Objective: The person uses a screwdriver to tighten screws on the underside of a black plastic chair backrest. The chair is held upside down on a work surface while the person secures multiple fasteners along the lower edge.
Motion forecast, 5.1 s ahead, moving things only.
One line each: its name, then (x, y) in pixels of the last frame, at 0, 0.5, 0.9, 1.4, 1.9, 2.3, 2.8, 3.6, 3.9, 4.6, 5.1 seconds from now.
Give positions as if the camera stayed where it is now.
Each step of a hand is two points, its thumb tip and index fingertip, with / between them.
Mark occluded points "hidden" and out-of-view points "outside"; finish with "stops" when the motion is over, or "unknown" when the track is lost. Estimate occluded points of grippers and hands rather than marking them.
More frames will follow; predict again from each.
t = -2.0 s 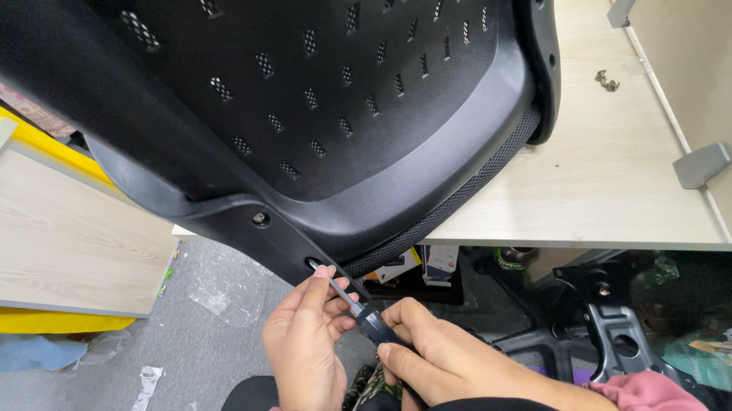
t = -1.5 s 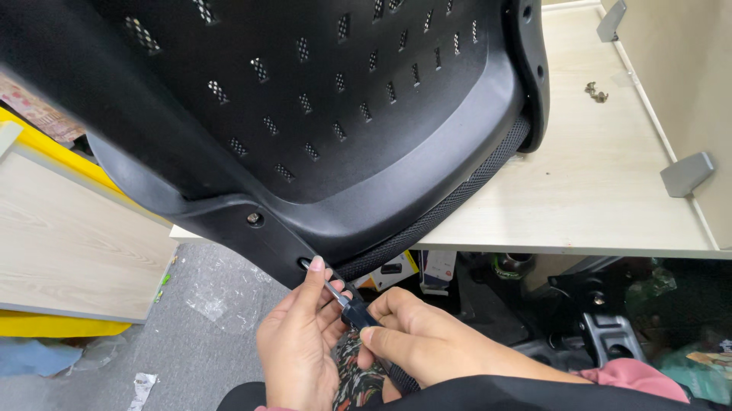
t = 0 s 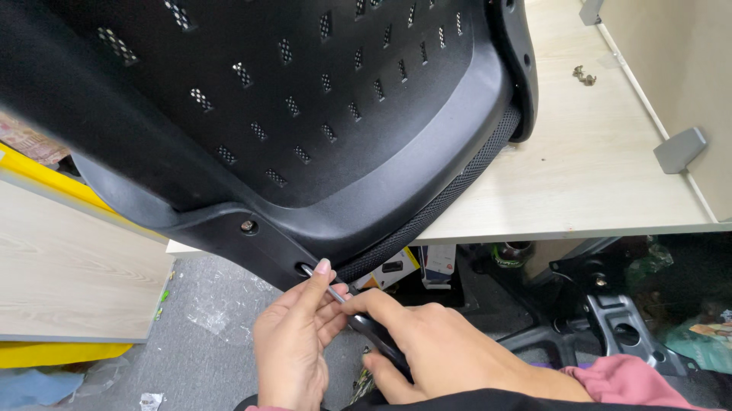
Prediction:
black-handled screwdriver: (360, 319) (363, 324) (368, 324) (368, 325) (365, 324) (358, 320) (356, 302) (357, 327) (363, 321) (362, 332) (358, 332)
left hand: (319, 267)/(333, 279) (231, 262)/(263, 265) (235, 261)/(276, 262) (236, 260)/(278, 260) (238, 258)/(280, 261) (237, 256)/(284, 261) (305, 272)/(317, 278) (315, 277)/(327, 285) (316, 275)/(331, 277) (297, 266)/(313, 282) (302, 272)/(320, 272)
right hand: (370, 369)/(352, 302) (377, 359)/(352, 302) (379, 360)/(351, 295) (373, 360)/(350, 294) (376, 359)/(353, 291) (382, 359)/(348, 292) (387, 372)/(338, 292) (367, 369)/(361, 330) (373, 384)/(370, 309) (380, 392)/(354, 328) (383, 340)/(369, 334)

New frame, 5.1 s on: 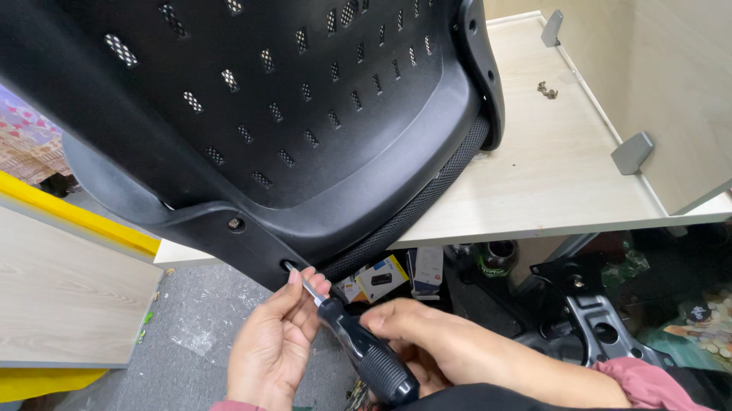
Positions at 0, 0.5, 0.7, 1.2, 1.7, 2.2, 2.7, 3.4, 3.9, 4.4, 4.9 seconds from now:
black-handled screwdriver: (347, 329) (351, 323) (357, 312) (360, 290) (363, 289) (356, 292) (359, 289) (359, 289) (357, 289) (363, 279) (367, 280)
left hand: (293, 274)/(310, 275) (298, 263)/(317, 268) (295, 264)/(312, 261) (290, 257)/(311, 256) (302, 256)/(318, 259) (315, 257)/(332, 274) (307, 261)/(326, 260) (312, 261)/(335, 255) (308, 265)/(327, 260) (318, 257)/(340, 266) (323, 262)/(345, 261)
right hand: (370, 330)/(357, 329) (368, 388)/(373, 324) (367, 345)/(381, 296) (380, 311)/(385, 311) (386, 317)/(379, 245) (377, 342)/(376, 298) (379, 311)/(376, 285) (387, 291)/(384, 287) (365, 307)/(363, 270) (385, 307)/(381, 266) (395, 298)/(391, 273)

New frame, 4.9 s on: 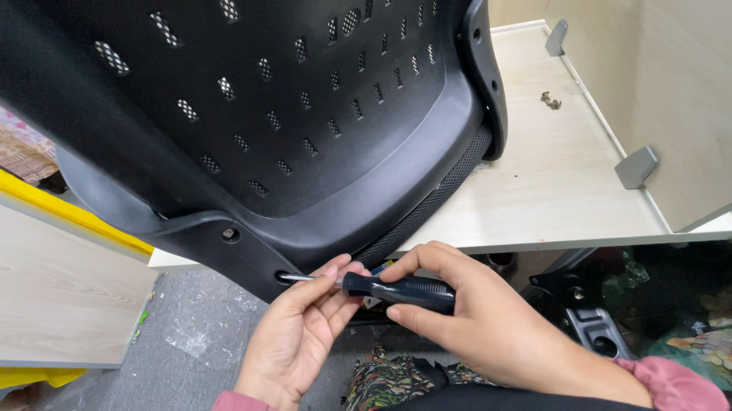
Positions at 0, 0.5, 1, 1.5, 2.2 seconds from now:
black-handled screwdriver: (368, 288) (368, 291) (371, 296) (383, 300) (367, 264)
left hand: (324, 268)/(346, 267) (336, 271)/(356, 278) (142, 271)/(154, 271) (196, 254)/(227, 233) (175, 260)/(237, 233)
right hand: (397, 308)/(393, 281) (399, 274)/(390, 286) (394, 312)/(391, 298) (420, 324)/(408, 329) (364, 300)/(362, 310)

